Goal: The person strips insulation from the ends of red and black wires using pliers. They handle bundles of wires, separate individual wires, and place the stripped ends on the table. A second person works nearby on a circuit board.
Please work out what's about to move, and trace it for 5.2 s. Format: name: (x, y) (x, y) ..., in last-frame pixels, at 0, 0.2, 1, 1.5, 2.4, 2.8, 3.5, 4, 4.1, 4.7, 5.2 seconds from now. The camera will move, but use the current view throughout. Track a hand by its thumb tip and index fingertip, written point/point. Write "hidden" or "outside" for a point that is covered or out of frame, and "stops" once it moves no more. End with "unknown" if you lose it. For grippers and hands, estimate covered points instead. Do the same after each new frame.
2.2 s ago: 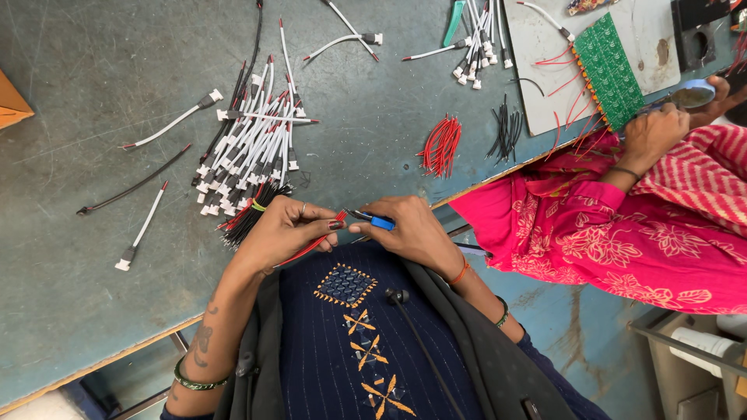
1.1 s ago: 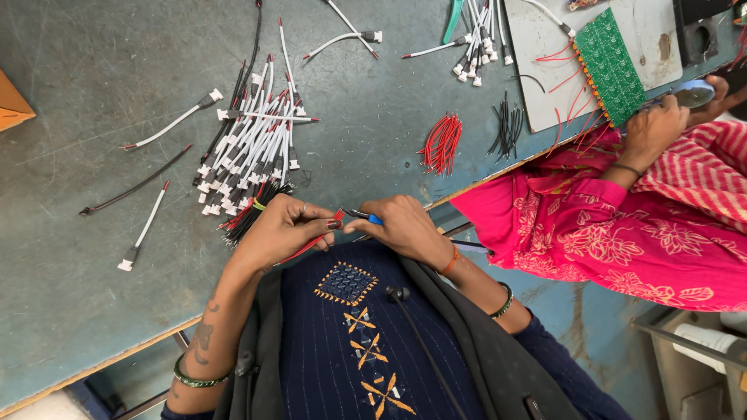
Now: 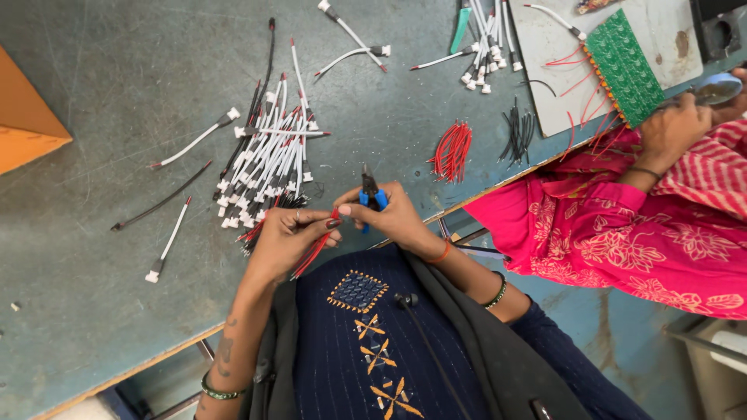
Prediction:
blue-handled cutting pliers: (371, 194) (374, 199) (526, 200) (528, 211) (421, 214) (392, 201) (392, 204) (388, 213) (386, 221) (400, 203) (402, 198)
small bunch of red wires: (316, 246) (326, 251) (467, 165) (482, 157) hidden hidden hidden hidden hidden hidden hidden
banded bundle of black and red wires: (259, 229) (259, 229) (259, 229) (259, 229) (287, 217) (294, 212) (313, 205) (340, 224) (343, 224) (347, 234) (346, 228)
left hand: (327, 222)/(336, 218) (337, 226)/(345, 222) (471, 158)/(474, 160) (485, 158)/(473, 161) (276, 222)/(270, 212) (302, 219)/(290, 211) (310, 200)/(291, 201) (346, 222)/(328, 206) (350, 227)/(334, 208) (355, 230)/(358, 215) (350, 216)/(355, 204)
right hand: (342, 211)/(339, 209) (348, 212)/(348, 213) (512, 181)/(501, 178) (513, 198)/(502, 193) (414, 200)/(404, 221) (367, 208)/(363, 213) (364, 212)/(355, 214) (353, 220)/(353, 208) (351, 223)/(356, 208) (361, 216)/(361, 210) (360, 206)/(359, 204)

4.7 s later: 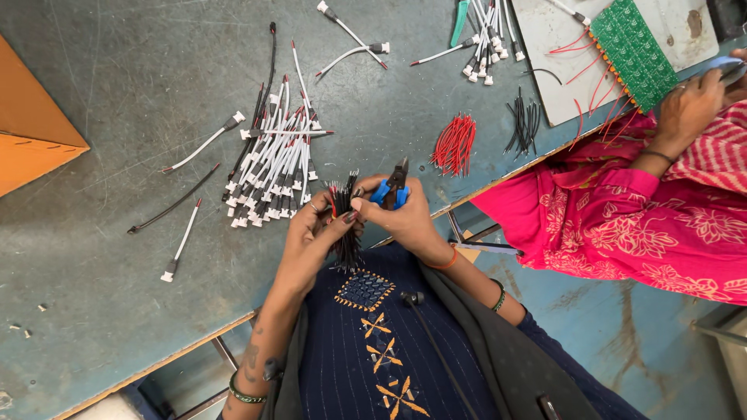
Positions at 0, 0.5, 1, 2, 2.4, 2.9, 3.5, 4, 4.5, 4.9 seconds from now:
blue-handled cutting pliers: (393, 189) (394, 184) (405, 168) (395, 177) (396, 179) (398, 180) (399, 182) (399, 182) (401, 178) (402, 175)
banded bundle of black and red wires: (344, 222) (341, 214) (331, 219) (257, 239) stops
small bunch of black wires: hidden hidden (350, 187) (353, 220) (356, 219) (355, 220) stops
left hand: (350, 216)/(353, 202) (344, 202)/(350, 192) (335, 197)/(340, 213) (352, 200)/(356, 193) (354, 200)/(360, 198) (352, 200)/(359, 196) (354, 202)/(362, 198) (353, 201)/(361, 195) (354, 201)/(360, 196) (356, 205)/(361, 202)
right hand: (355, 202)/(356, 198) (353, 192)/(353, 191) (364, 173)/(364, 174) (358, 187)/(362, 188) (360, 194)/(355, 168) (361, 193)/(354, 171) (364, 194)/(358, 176) (363, 192)/(358, 178) (363, 191)/(360, 187) (363, 190)/(364, 189)

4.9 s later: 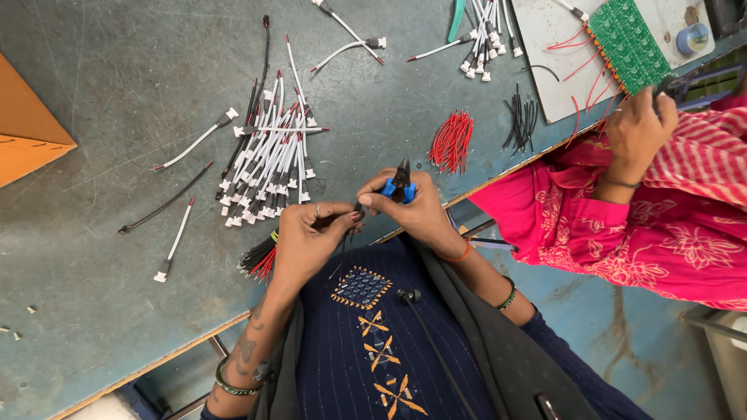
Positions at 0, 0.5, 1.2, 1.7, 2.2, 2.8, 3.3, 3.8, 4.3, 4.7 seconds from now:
blue-handled cutting pliers: (400, 186) (393, 188) (379, 204) (381, 205) (386, 204) (385, 195) (374, 207) (386, 199) (383, 207) (385, 200)
small bunch of black wires: (349, 231) (344, 232) (327, 232) (326, 235) (326, 236) (331, 238) (330, 252) (322, 241) stops
left hand: (355, 214)/(359, 211) (351, 208)/(357, 203) (337, 207)/(344, 204) (339, 212)/(344, 206) (340, 210)/(345, 207) (345, 215)/(350, 212) (349, 229)/(352, 228) (336, 215)/(343, 212) stops
right hand: (362, 200)/(362, 198) (357, 199)/(357, 199) (354, 228)/(376, 200) (355, 225)/(370, 199) (356, 210)/(348, 193) (356, 207)/(353, 203) (360, 222)/(362, 213) (357, 210)/(347, 200) (357, 217)/(348, 205) (355, 214)/(345, 199)

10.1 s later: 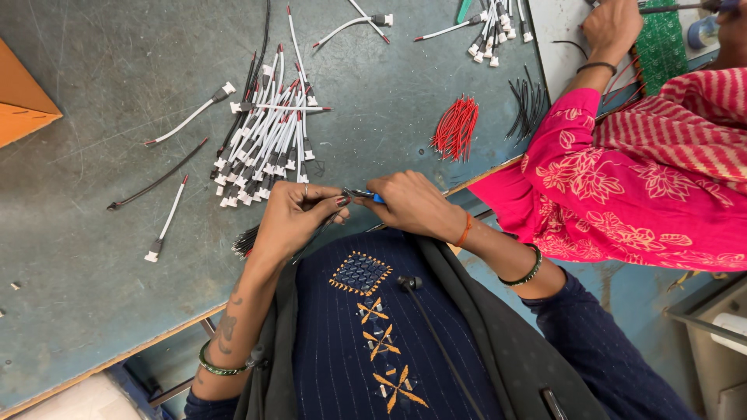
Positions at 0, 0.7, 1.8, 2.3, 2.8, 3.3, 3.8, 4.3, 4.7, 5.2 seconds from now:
blue-handled cutting pliers: (370, 196) (382, 167) (420, 171) (543, 97) (566, 103) (482, 138) (391, 165) (384, 173) (391, 170) (393, 161)
banded bundle of black and red wires: (246, 240) (246, 240) (246, 240) (246, 240) (246, 240) (246, 240) (287, 211) (337, 204) (346, 205) (343, 200)
small bunch of black wires: (321, 226) (321, 208) (392, 163) (536, 90) hidden hidden hidden hidden hidden hidden
left hand: (340, 199)/(346, 195) (326, 178)/(332, 171) (372, 159)/(373, 144) (344, 158)/(347, 140) (288, 179)/(289, 163) (268, 186)/(267, 180) (299, 207)/(289, 197) (331, 198)/(338, 190) (344, 197)/(346, 184) (341, 185)/(347, 179)
right hand: (361, 203)/(378, 200) (352, 182)/(360, 186) (397, 168)/(399, 168) (540, 96)/(549, 102) (545, 99)/(556, 105) (459, 138)/(463, 141) (371, 176)/(375, 173) (350, 188)/(348, 179) (356, 182)/(356, 174) (355, 175)/(353, 173)

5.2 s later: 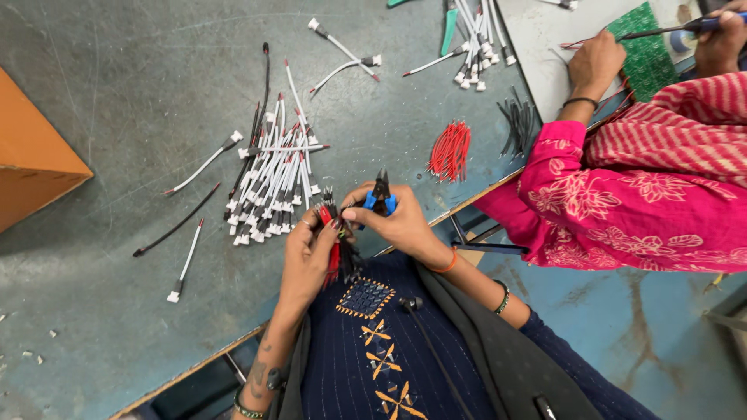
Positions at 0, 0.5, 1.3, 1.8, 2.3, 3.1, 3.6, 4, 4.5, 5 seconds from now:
blue-handled cutting pliers: (381, 198) (355, 198) (385, 177) (385, 170) (376, 179) (396, 187) (402, 184) (404, 183) (401, 184) (397, 198)
banded bundle of black and red wires: (336, 239) (320, 223) (282, 259) (258, 265) (221, 274) stops
small bunch of black wires: hidden hidden (330, 205) (340, 213) (333, 229) (347, 232) (351, 232) stops
left hand: (335, 224)/(342, 217) (316, 185)/(313, 185) (302, 232)/(307, 229) (295, 224)/(292, 214) (330, 205)/(338, 202) (346, 206)/(355, 200) (353, 205)/(362, 201) (357, 205)/(368, 201) (360, 207)/(368, 202) (356, 209)/(365, 206)
right hand: (345, 215)/(344, 212) (325, 207)/(326, 210) (357, 171)/(356, 170) (353, 180)/(354, 180) (339, 197)/(335, 180) (357, 198)/(351, 180) (364, 195)/(355, 181) (367, 195)/(358, 183) (368, 198)/(359, 185) (379, 220)/(381, 196)

